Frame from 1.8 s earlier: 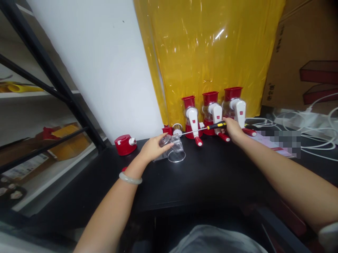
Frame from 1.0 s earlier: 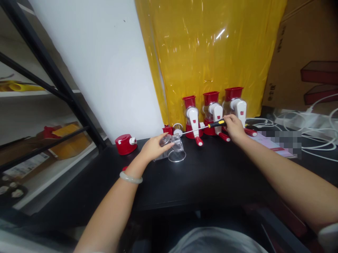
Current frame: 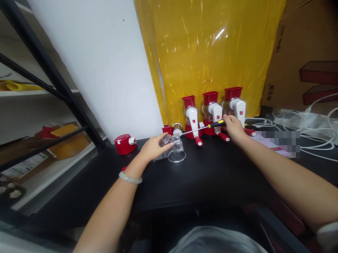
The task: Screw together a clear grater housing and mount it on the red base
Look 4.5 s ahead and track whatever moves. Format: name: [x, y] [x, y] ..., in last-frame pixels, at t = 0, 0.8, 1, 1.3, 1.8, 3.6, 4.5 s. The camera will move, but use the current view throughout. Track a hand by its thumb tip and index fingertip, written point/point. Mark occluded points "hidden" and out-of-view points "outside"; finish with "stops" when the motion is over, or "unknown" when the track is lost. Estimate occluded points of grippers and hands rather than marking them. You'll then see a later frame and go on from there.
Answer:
left hand: [172, 144]/[168, 133] [172, 144]/[168, 133] [172, 144]/[168, 134] [172, 144]/[168, 134] [172, 144]/[168, 133] [167, 139]/[167, 133] [167, 140]/[164, 141]

